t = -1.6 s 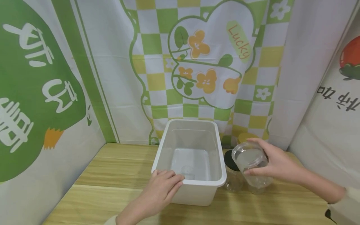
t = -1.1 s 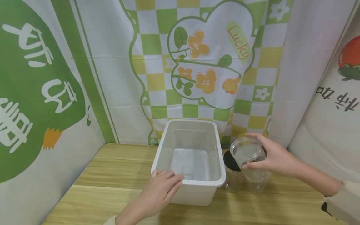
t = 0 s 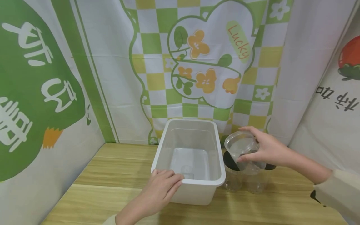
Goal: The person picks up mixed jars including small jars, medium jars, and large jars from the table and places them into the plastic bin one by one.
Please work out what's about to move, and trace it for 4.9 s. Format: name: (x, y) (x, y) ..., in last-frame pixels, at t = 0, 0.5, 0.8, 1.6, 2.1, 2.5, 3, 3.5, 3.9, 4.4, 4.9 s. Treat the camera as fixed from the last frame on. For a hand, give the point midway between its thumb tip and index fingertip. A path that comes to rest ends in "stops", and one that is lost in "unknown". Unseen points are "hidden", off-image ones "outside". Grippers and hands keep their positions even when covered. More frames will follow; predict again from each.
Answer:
short clear jar with clear lid: (245, 152) (241, 149) (238, 147) (236, 144) (231, 139) (227, 135) (221, 133) (216, 131) (210, 131) (206, 132) (203, 133)
right hand: (231, 142) (225, 140) (224, 138) (220, 134) (217, 129) (214, 127) (210, 125) (205, 123) (200, 123) (196, 123) (193, 125)

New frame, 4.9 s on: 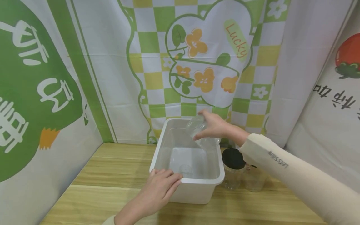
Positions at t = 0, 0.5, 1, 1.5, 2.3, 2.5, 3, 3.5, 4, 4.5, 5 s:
short clear jar with clear lid: (202, 133) (196, 134) (194, 136) (192, 138) (192, 139) (192, 139) (190, 138) (190, 139) (186, 157) stops
right hand: (191, 124) (186, 127) (184, 130) (183, 132) (184, 133) (183, 132) (181, 131) (181, 129) (188, 127) (197, 125) (207, 127)

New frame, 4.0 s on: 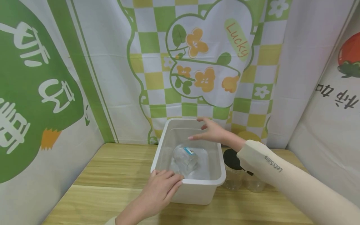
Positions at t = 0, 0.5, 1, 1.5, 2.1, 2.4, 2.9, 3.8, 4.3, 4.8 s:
right hand: (188, 127) (198, 125) (208, 127) (217, 131) (230, 137) (235, 140) (240, 146) (251, 151) (256, 154) (261, 155)

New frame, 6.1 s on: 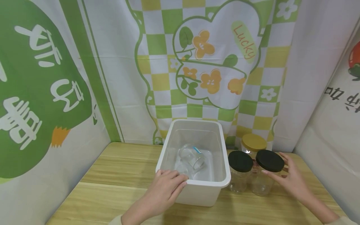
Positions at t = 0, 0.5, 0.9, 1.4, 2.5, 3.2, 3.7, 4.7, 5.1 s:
tall clear jar with black lid: (265, 173) (264, 173) (264, 173) (265, 172) (271, 174) (275, 176) (279, 176) (282, 171) (280, 168)
right hand: (265, 160) (263, 158) (263, 158) (260, 157) (260, 159) (261, 159) (262, 158) (261, 151) (260, 148)

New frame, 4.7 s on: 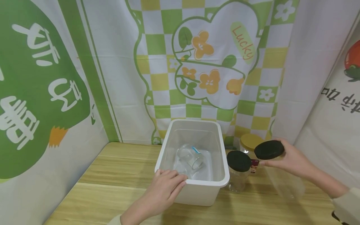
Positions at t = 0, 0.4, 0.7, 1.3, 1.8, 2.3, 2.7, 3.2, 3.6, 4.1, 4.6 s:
tall clear jar with black lid: (280, 170) (279, 168) (278, 165) (273, 162) (271, 159) (265, 156) (259, 152) (254, 147) (249, 144) (244, 141) (236, 137)
right hand: (259, 151) (258, 148) (257, 145) (251, 142) (247, 139) (240, 135) (233, 132) (227, 128) (223, 125) (217, 124) (210, 121)

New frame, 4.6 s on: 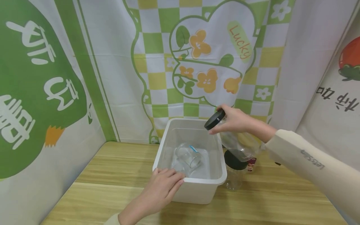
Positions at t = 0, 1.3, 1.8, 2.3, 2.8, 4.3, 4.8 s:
tall clear jar with black lid: (233, 136) (219, 131) (212, 130) (206, 133) (201, 137) (195, 149) (195, 165)
right hand: (207, 120) (193, 116) (188, 115) (181, 118) (178, 121) (175, 132) (177, 127)

